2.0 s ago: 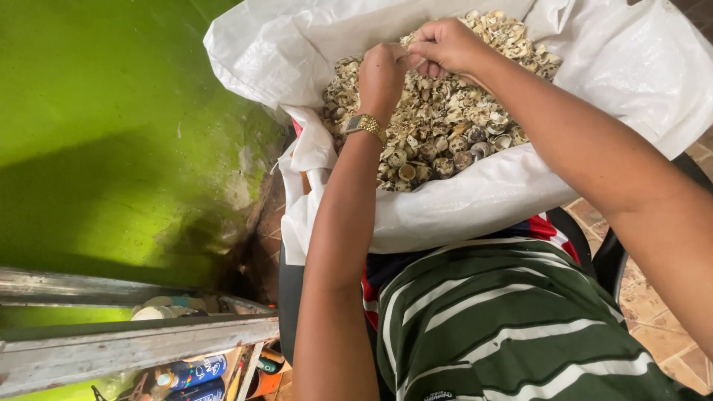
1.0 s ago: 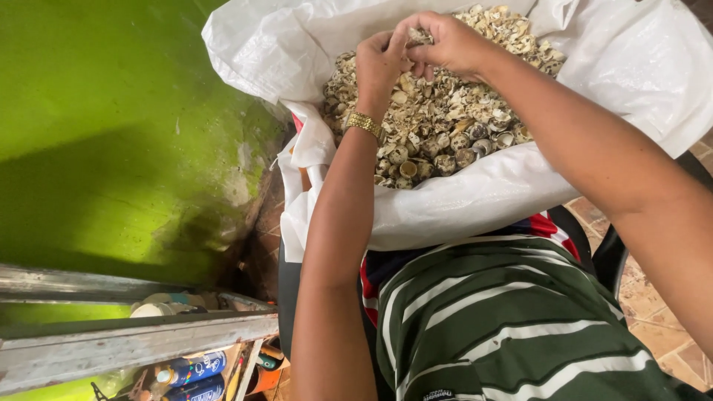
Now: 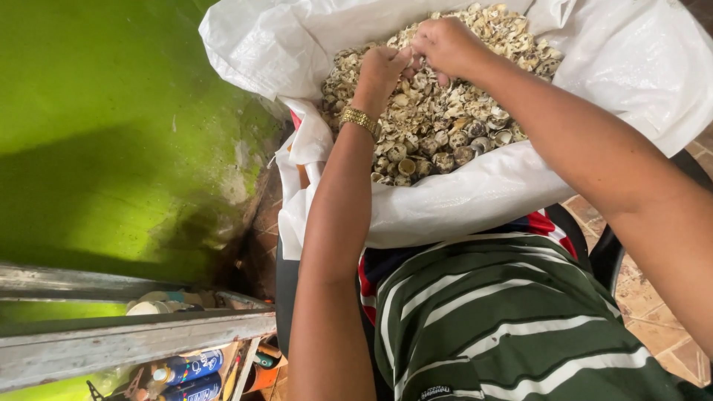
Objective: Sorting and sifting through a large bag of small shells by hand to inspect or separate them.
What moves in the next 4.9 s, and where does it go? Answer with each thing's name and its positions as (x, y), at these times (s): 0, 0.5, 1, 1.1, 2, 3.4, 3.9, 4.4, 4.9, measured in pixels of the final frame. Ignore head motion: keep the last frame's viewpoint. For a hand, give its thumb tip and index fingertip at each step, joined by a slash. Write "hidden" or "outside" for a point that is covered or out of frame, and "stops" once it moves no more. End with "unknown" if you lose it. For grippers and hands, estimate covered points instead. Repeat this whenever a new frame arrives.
left hand: (412, 52)/(409, 70) (408, 49)/(414, 62) (409, 57)/(406, 61) (404, 45)/(413, 72) (393, 37)/(399, 61) (402, 42)/(399, 65) (403, 50)/(397, 67) (385, 30)/(382, 52) (388, 46)/(391, 42)
right hand: (419, 44)/(427, 66) (418, 41)/(418, 54) (423, 44)/(413, 48) (418, 44)/(416, 58) (415, 51)/(410, 51) (428, 30)/(416, 37) (420, 21)/(409, 33) (424, 18)/(427, 35) (424, 98)/(407, 89)

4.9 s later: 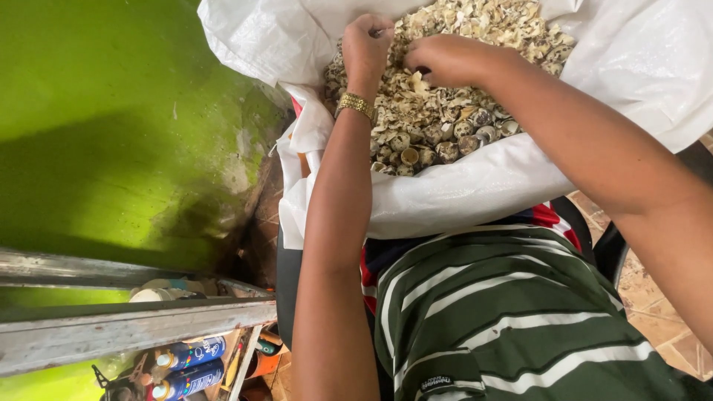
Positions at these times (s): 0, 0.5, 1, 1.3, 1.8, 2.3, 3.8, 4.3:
cream shell fragment: (418, 79) (412, 66) (405, 52) (416, 27) hidden hidden hidden hidden
small speckled shell: hidden hidden hidden hidden (430, 131) hidden (427, 28) (427, 22)
left hand: (391, 32)/(394, 27) (374, 8)/(379, 35) (391, 54)/(405, 51) (401, 27)/(404, 49) (382, 30)/(392, 56) (403, 11)/(409, 38) (427, 29)/(426, 37) (433, 35)/(433, 26)
right hand: (428, 86)/(410, 76) (403, 73)/(402, 78) (412, 55)/(428, 65) (412, 34)/(407, 24) (430, 152)/(425, 141) (438, 38)/(441, 33) (436, 29)/(435, 35) (434, 23)/(435, 34)

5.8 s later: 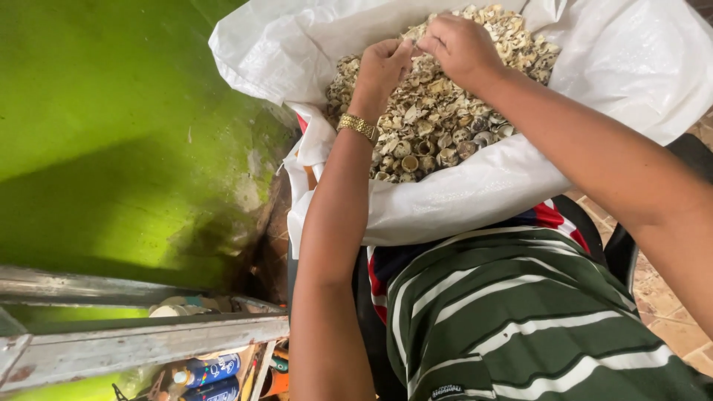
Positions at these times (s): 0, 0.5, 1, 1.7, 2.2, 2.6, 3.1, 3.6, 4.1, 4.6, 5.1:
left hand: (413, 42)/(404, 70) (390, 28)/(391, 59) (413, 30)/(411, 72) (414, 47)/(413, 72) (402, 56)/(394, 74) (424, 41)/(426, 64) (424, 41)/(423, 67) (419, 34)/(432, 57) (422, 45)/(427, 64) (421, 39)/(431, 59) (424, 37)/(423, 64)
right hand: (422, 37)/(438, 53) (419, 38)/(428, 64) (418, 49)/(432, 60) (420, 45)/(438, 74) (417, 143)/(409, 132) (423, 48)/(438, 45) (422, 40)/(428, 43) (419, 40)/(424, 48) (427, 41)/(426, 50) (431, 42)/(432, 55) (431, 27)/(436, 48)

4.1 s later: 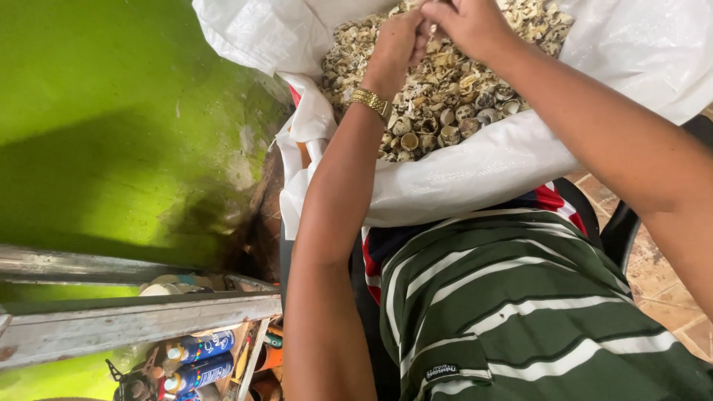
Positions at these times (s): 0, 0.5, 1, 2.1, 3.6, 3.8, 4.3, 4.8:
small speckled shell: hidden hidden hidden hidden hidden hidden (441, 26) (428, 19)
left hand: (424, 14)/(429, 35) (424, 7)/(433, 30) (427, 5)/(425, 35) (421, 7)/(426, 28) outside/(355, 26) (373, 1)/(355, 30) (443, 41)/(427, 50) (446, 35)/(432, 40)
right hand: (430, 9)/(429, 19) (434, 10)/(435, 25) outside/(440, 17) (434, 3)/(437, 20) (395, 63)/(393, 72) (398, 154)/(386, 154) (429, 11)/(442, 28) (433, 17)/(436, 14)

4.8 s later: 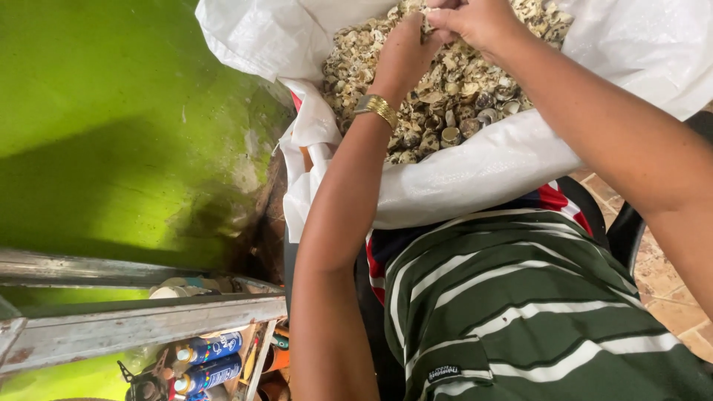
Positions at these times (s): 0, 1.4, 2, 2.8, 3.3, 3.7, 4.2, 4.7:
small speckled shell: (427, 21) (425, 6) (420, 18) (418, 5) outside outside stops
left hand: (446, 36)/(432, 41) outside/(429, 15) (412, 15)/(425, 25) outside/(423, 21) (421, 1)/(435, 25) outside/(437, 29) outside/(429, 32) outside/(422, 21)
right hand: (432, 19)/(434, 16) outside/(416, 3) (431, 14)/(414, 6) (412, 15)/(414, 19) outside/(433, 18) outside/(436, 12) outside/(435, 15) (427, 1)/(432, 10)

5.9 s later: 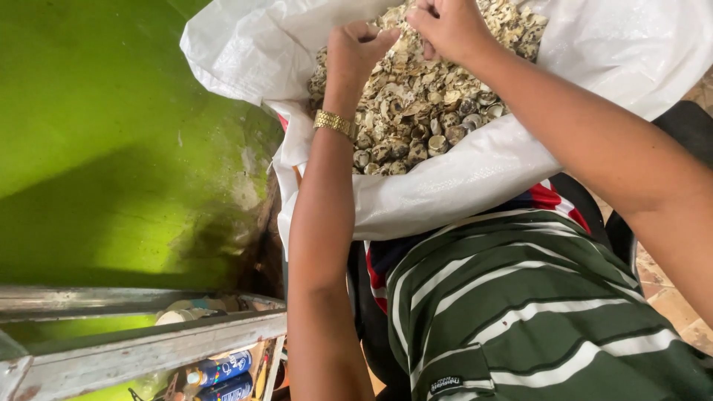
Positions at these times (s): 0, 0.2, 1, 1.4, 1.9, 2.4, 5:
thin pale shell fragment: hidden hidden hidden (422, 49) (425, 22) hidden hidden
left hand: (398, 35)/(376, 54) (398, 25)/(369, 47) (394, 37)/(365, 56) (398, 37)/(379, 61) (383, 38)/(394, 44) (355, 29)/(349, 49) (396, 7)/(401, 37)
right hand: (420, 11)/(425, 32) (421, 10)/(431, 39) (413, 44)/(420, 49) (417, 59)/(423, 59) (423, 23)/(435, 15) (391, 102)/(394, 105) unknown

